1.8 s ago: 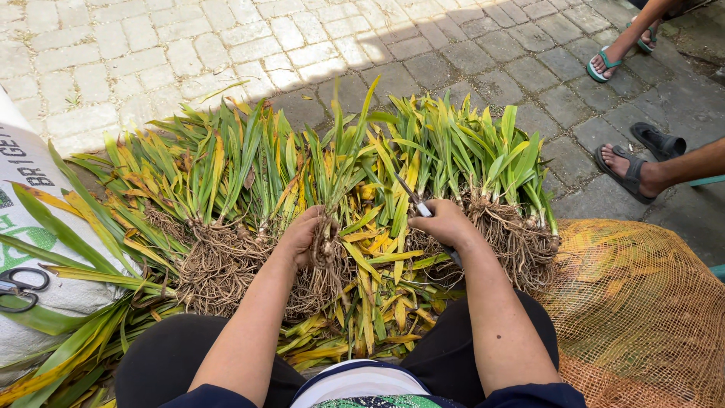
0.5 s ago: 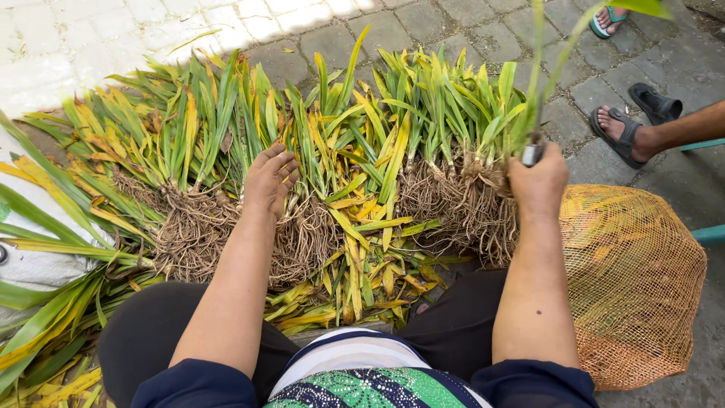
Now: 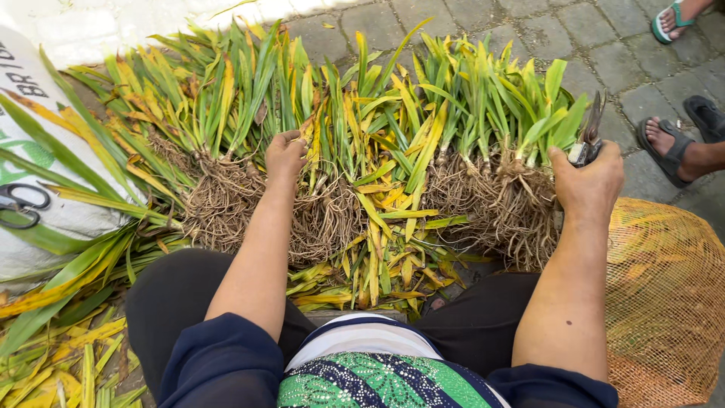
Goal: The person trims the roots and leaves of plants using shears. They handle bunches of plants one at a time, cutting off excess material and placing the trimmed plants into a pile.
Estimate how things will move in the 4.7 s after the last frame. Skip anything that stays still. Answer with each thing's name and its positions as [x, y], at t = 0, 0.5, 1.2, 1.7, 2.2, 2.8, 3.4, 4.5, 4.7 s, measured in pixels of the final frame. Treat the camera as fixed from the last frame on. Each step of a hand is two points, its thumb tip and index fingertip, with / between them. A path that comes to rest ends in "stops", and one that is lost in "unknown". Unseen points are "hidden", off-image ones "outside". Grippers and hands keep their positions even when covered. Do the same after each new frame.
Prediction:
metal pruning shears: [586, 145] [432, 172] [402, 171] [403, 167] [407, 174] [400, 173] [400, 172] [405, 160] [394, 165]
white-stemmed green plant with roots: hidden [333, 165] [345, 125] [363, 131] [365, 132] [365, 135] [364, 133] [361, 140] [374, 144]
left hand: [301, 141]/[301, 133] [316, 198]/[314, 198] [335, 155]/[338, 147] [351, 155]/[361, 150] [355, 157]/[361, 155] [356, 164]/[365, 161] [355, 165]/[363, 161] [362, 167]/[363, 160] [386, 171]/[385, 166]
right hand: [554, 148]/[593, 147] [413, 188]/[436, 166] [391, 193]/[406, 167] [390, 191]/[405, 161] [403, 196]/[413, 165] [396, 200]/[403, 169] [399, 192]/[406, 175] [396, 179]/[403, 167] [387, 184]/[396, 171]

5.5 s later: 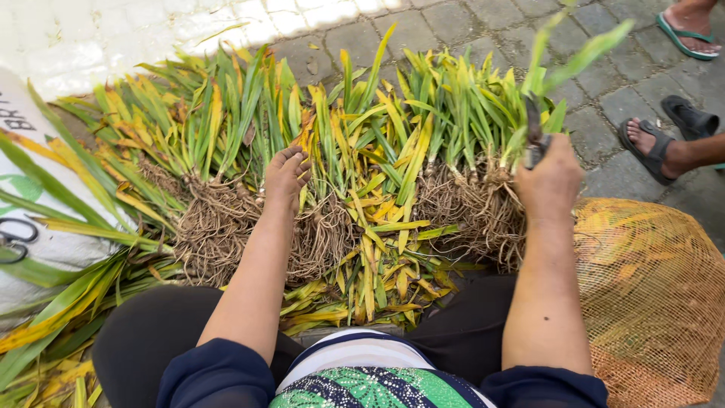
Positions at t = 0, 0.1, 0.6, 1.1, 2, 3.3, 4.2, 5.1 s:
metal pruning shears: [535, 144] [546, 149] [453, 162] [425, 169] [455, 162] [411, 183] [436, 178] [421, 169]
white-stemmed green plant with roots: [535, 113] [546, 123] [524, 148] stops
long-leaved plant with knobby roots: hidden hidden [310, 179] [313, 174] [403, 182] [382, 146] [352, 154] [366, 160]
left hand: [299, 156]/[301, 150] [291, 157]/[292, 152] [328, 213]/[316, 216] [320, 208]/[319, 217] [392, 208]/[394, 204] [370, 182]/[370, 171] [346, 182]/[346, 163] [347, 189]/[366, 177]
right hand: [524, 163]/[540, 153] [526, 170]/[557, 158] [448, 185]/[462, 166] [421, 188]/[434, 165] [448, 184]/[465, 159] [416, 204]/[425, 191] [433, 204]/[443, 187] [421, 189]/[429, 164]

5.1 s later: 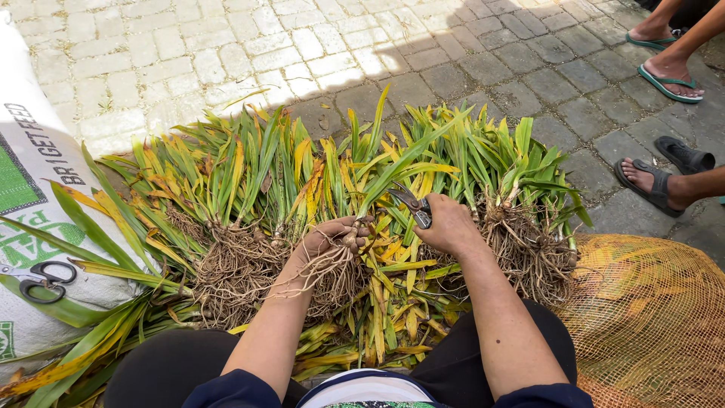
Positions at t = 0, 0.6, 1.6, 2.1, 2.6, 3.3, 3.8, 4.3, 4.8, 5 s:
metal pruning shears: [418, 210] [419, 208] [412, 215] [412, 216] [393, 214] [403, 209] [390, 221] [428, 212] [559, 193] [542, 188]
long-leaved plant with knobby roots: [368, 204] [370, 207] [371, 210] [370, 211] [375, 216] [364, 214] [344, 201] [399, 188] [559, 184] [543, 190]
left hand: [352, 230]/[369, 219] [350, 233]/[369, 221] [351, 234]/[368, 223] [350, 233]/[367, 224] [362, 236]/[370, 220] [356, 232]/[358, 215] [362, 219]/[361, 209] [382, 207]/[375, 193] [307, 217]/[306, 211] [329, 243]/[328, 240]
right hand: [418, 228]/[426, 205] [418, 228]/[427, 202] [411, 233]/[419, 205] [414, 232]/[416, 221] [380, 236]/[383, 222] [387, 229]/[389, 220] [385, 244]/[389, 229] [407, 224]/[414, 205] [540, 200]/[567, 201] [526, 197]/[549, 190]

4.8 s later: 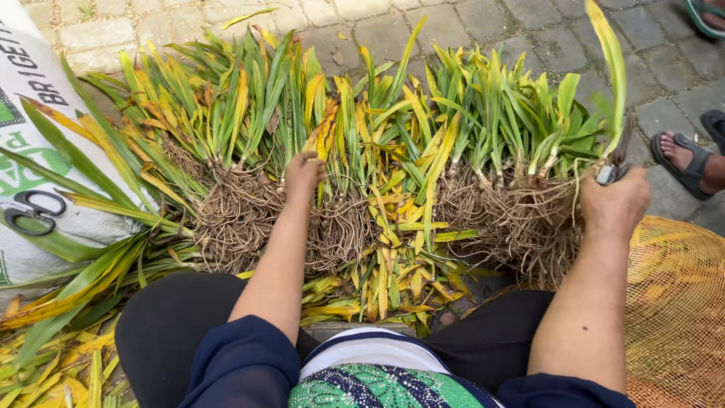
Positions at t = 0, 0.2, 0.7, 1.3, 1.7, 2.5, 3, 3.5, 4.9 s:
metal pruning shears: [613, 165] [599, 158] [466, 182] [431, 195] [417, 198] [408, 211] [405, 213] [444, 199] [414, 195]
long-leaved plant with knobby roots: [606, 153] [590, 158] [598, 166] stops
green and yellow plant with dense roots: hidden [339, 165] [349, 172] [411, 152] [399, 159] [385, 179] [386, 188] [368, 191] [375, 179]
left hand: [321, 163]/[321, 156] [342, 193]/[341, 190] [351, 210]/[344, 207] [381, 200]/[391, 180] [369, 200]/[377, 181] [370, 210]/[371, 197] [371, 215]/[371, 206] [352, 213]/[355, 195] [355, 203]/[369, 194]
right hand: [590, 170]/[620, 175] [577, 167]/[607, 162] [457, 204]/[468, 186] [432, 222]/[444, 196] [419, 221]/[431, 199] [418, 234]/[424, 226] [418, 231]/[421, 228] [440, 218]/[455, 205] [416, 216]/[428, 193]

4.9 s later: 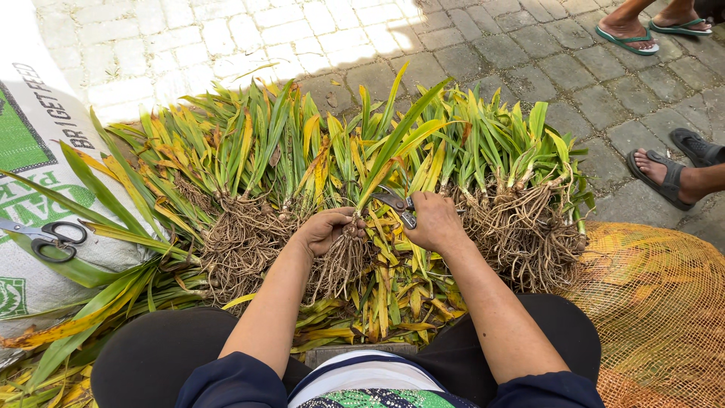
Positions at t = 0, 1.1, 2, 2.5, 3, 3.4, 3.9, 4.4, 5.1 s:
metal pruning shears: [401, 207] [390, 223] [399, 227] [392, 226] [413, 211] [429, 202] [431, 204] [419, 210] [434, 195]
green and yellow plant with dense roots: [366, 197] [366, 201] [363, 204] [368, 206] [363, 207] [364, 211] [362, 215] [363, 217] [366, 206]
left hand: [348, 220]/[361, 212] [346, 216]/[355, 212] [347, 220]/[352, 214] [352, 222]/[358, 215] [346, 224]/[352, 217] [343, 226]/[355, 220] [339, 230]/[353, 225] [337, 231]/[350, 227] [348, 223]/[359, 218]
right hand: [404, 227]/[414, 205] [401, 234]/[407, 226] [403, 251]/[409, 240] [399, 242]/[405, 228] [423, 232]/[425, 225] [427, 219]/[440, 209] [431, 225]/[437, 209] [426, 227]/[427, 219] [426, 220]/[428, 209]

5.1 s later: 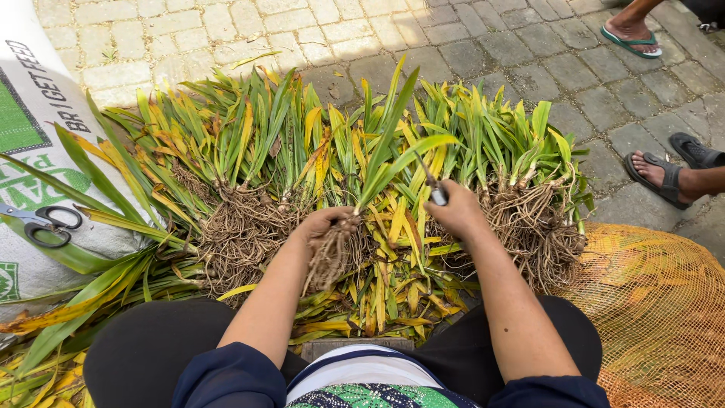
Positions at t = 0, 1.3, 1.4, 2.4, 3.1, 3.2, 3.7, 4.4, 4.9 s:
metal pruning shears: [435, 189] [586, 179] [587, 183] [445, 235] [455, 227] [458, 224] [451, 221] [412, 225] [389, 226]
green and yellow plant with dense roots: [365, 199] [578, 151] [576, 161] [547, 169] stops
leafy plant with long trailing roots: hidden hidden [289, 176] [274, 170] [341, 182] [361, 182] [396, 178] [375, 194] [361, 198]
left hand: [347, 216]/[358, 211] [303, 173]/[304, 170] [284, 184]/[284, 179] [288, 194]/[279, 187] [348, 204]/[340, 202] [370, 208]/[363, 200] [386, 217]/[382, 204] [367, 223]/[365, 212] [357, 225]/[354, 217]
right hand: [426, 214]/[429, 204] [568, 178]/[582, 176] [571, 191]/[593, 189] [447, 262]/[449, 243] [460, 250]/[459, 234] [465, 251]/[466, 233] [455, 245]/[458, 228] [418, 243]/[418, 222] [394, 245]/[398, 224]

